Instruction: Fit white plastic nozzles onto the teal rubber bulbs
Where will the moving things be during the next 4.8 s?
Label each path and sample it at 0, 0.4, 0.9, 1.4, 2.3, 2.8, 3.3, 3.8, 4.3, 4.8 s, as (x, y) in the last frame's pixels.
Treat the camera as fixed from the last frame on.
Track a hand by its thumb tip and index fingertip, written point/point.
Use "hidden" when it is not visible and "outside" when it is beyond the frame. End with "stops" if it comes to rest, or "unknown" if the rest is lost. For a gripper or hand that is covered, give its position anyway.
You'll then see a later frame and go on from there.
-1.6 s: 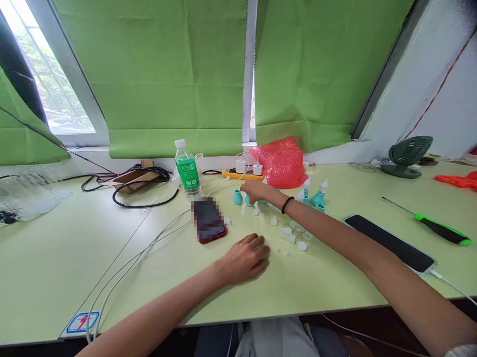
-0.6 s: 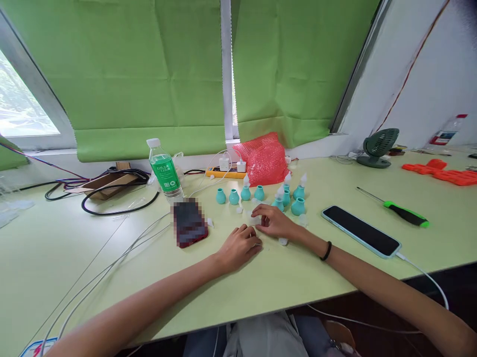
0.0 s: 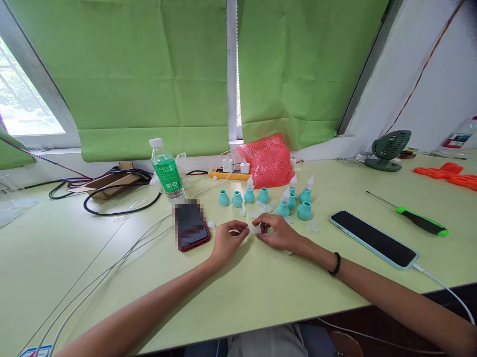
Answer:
white plastic nozzle base: (256, 229) (255, 234) (254, 232) (254, 232) (254, 233) (257, 241) (254, 237) (252, 234) (253, 232) (256, 231)
left hand: (250, 230)/(250, 228) (251, 235)/(253, 231) (249, 228)/(252, 228) (249, 228)/(254, 230) (247, 233)/(253, 230) (251, 241)/(253, 238) (251, 242)/(251, 233) (250, 241)/(251, 231) (252, 238)/(252, 230) (253, 230)/(253, 238)
right hand: (258, 234)/(252, 227) (258, 239)/(249, 230) (259, 238)/(251, 228) (259, 239)/(252, 231) (258, 238)/(250, 231) (259, 235)/(253, 235) (257, 244)/(251, 233) (257, 241)/(254, 228) (257, 237)/(255, 231) (259, 234)/(255, 233)

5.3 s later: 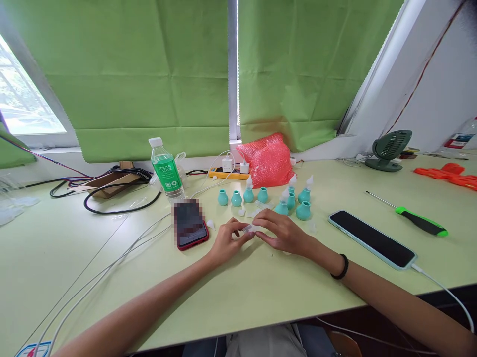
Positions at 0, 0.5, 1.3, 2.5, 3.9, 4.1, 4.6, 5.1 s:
teal rubber bulb: (303, 211) (303, 211) (276, 218) (263, 243) (265, 233) (267, 233) (265, 236) (264, 241)
white plastic nozzle base: (252, 229) (249, 230) (239, 236) (243, 244) (247, 233) (248, 232) (245, 233) (244, 238)
white plastic nozzle tip: (211, 224) (211, 224) (211, 224) (211, 224) hidden hidden (234, 231) (235, 235)
left hand: (254, 232)/(255, 228) (253, 234)/(254, 238) (242, 242)/(242, 233) (245, 249)/(244, 244) (209, 236)/(218, 232) (212, 233)/(223, 229) (236, 234)/(237, 227) (236, 236)/(238, 234)
right hand: (260, 232)/(252, 228) (310, 201)/(316, 184) (275, 226)/(269, 213) (260, 254)/(259, 250) (252, 247)/(256, 240) (252, 245)/(255, 239) (253, 243)/(252, 238) (250, 249)/(253, 246)

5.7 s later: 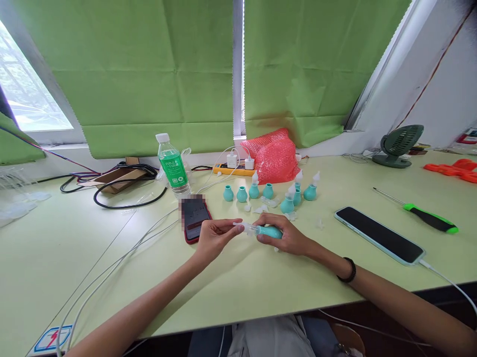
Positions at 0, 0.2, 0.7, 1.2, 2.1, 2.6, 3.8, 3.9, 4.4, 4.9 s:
teal rubber bulb: (271, 232) (260, 215) (225, 210) stops
white plastic nozzle base: (250, 229) (246, 207) (225, 200) stops
white plastic nozzle tip: (242, 225) (240, 202) (224, 194) stops
white plastic nozzle base: (289, 217) (289, 217) (289, 217) (289, 217) (289, 217) (289, 217) (289, 217) (289, 217) (288, 217) (279, 220)
small white plastic piece: hidden hidden hidden hidden (253, 219) (232, 221) stops
left hand: (245, 229)/(244, 221) (230, 222)/(231, 208) (243, 244)/(251, 235) (243, 248)/(251, 244) (246, 248)/(252, 245) (246, 249)/(252, 246) (243, 236)/(246, 230) (244, 237)/(247, 232) (243, 242)/(245, 246) (245, 245)/(246, 244)
right hand: (258, 239)/(254, 232) (251, 218)/(249, 210) (222, 205)/(221, 199) (262, 206)/(255, 204) (259, 222)/(255, 215) (264, 222)/(259, 221) (247, 232)/(246, 231) (246, 233)/(246, 231) (292, 220)/(285, 214) (279, 225)/(278, 222)

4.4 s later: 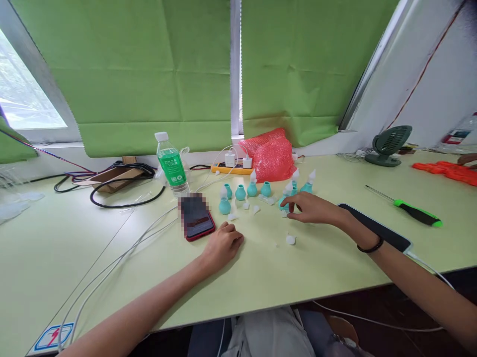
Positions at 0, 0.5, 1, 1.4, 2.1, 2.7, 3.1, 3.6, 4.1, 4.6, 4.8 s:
teal rubber bulb: (240, 192) (240, 192) (240, 192) (240, 192) (240, 192) (240, 192) (240, 192) (240, 192) (240, 194) (266, 218) (264, 231)
white plastic nozzle base: (285, 213) (277, 216) (252, 225) (249, 230) (250, 231) (250, 230) (247, 229) (241, 224) (241, 226) (240, 224) (245, 229)
left hand: (243, 238)/(244, 242) (245, 241)/(245, 240) (243, 232)/(245, 231) (246, 234)/(249, 230) (242, 238)/(252, 227) (243, 241)/(253, 224) (250, 235)/(254, 235) (247, 231)/(246, 218) (246, 231)/(243, 220) (245, 230)/(241, 223) (249, 234)/(245, 227)
right hand: (289, 216)/(283, 210) (278, 221)/(276, 218) (250, 226)/(249, 227) (251, 224)/(249, 232) (252, 222)/(252, 233) (252, 220)/(251, 230) (250, 230)/(242, 227) (245, 205)/(243, 199) (240, 194)/(243, 187) (261, 224)/(260, 215) (258, 232)/(258, 230)

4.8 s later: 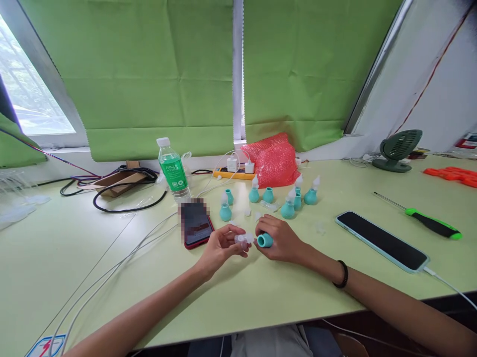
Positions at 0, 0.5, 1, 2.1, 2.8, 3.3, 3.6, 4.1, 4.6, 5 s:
teal rubber bulb: (265, 240) (263, 241) (266, 246) (263, 243) (233, 265) (233, 257) (234, 254) (237, 259) (239, 259) (246, 216)
white plastic nozzle base: (244, 239) (246, 242) (245, 245) (243, 242) (243, 241) (246, 240) (247, 242) (249, 251) (249, 250) (254, 198)
white plastic nozzle tip: (258, 216) (258, 216) (258, 216) (258, 216) (261, 219) (256, 229) (256, 235) (256, 246) (256, 245) (258, 191)
left hand: (249, 244)/(245, 236) (253, 249)/(251, 243) (251, 251)/(251, 243) (252, 250)/(251, 240) (252, 250)/(247, 241) (252, 248)/(252, 247) (252, 248)/(253, 253) (252, 257)/(259, 251) (251, 258)/(256, 243) (243, 247)/(238, 216)
right hand: (259, 241)/(259, 239) (260, 247)/(255, 237) (261, 250)/(256, 243) (255, 262)/(254, 249) (266, 223)/(258, 216) (257, 232)/(256, 228) (257, 239)/(257, 236) (262, 249)/(260, 249) (259, 249)/(262, 250) (253, 189)/(263, 193)

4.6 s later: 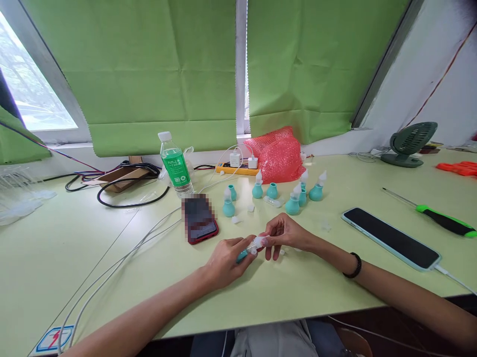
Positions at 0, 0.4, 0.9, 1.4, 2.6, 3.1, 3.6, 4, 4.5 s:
teal rubber bulb: (242, 255) (250, 211) (251, 196) stops
teal rubber bulb: (232, 192) (232, 192) (232, 192) (231, 193) (258, 219) stops
white plastic nozzle base: (253, 246) (259, 193) (250, 185) hidden (252, 187) stops
white plastic nozzle tip: (261, 241) (263, 186) hidden hidden (252, 180) stops
left hand: (255, 254)/(260, 239) (247, 243)/(242, 212) (244, 248)/(255, 237) (247, 253)/(257, 248) (247, 246)/(253, 228) (250, 249)/(256, 241) (251, 250)/(257, 245) stops
right hand: (264, 246)/(266, 246) (258, 184)/(267, 188) (246, 177)/(247, 176) (235, 188)/(228, 184) (272, 201)/(268, 196) (273, 200)/(265, 202) (270, 198)/(266, 203) (273, 200)/(269, 203) (273, 205)/(267, 199)

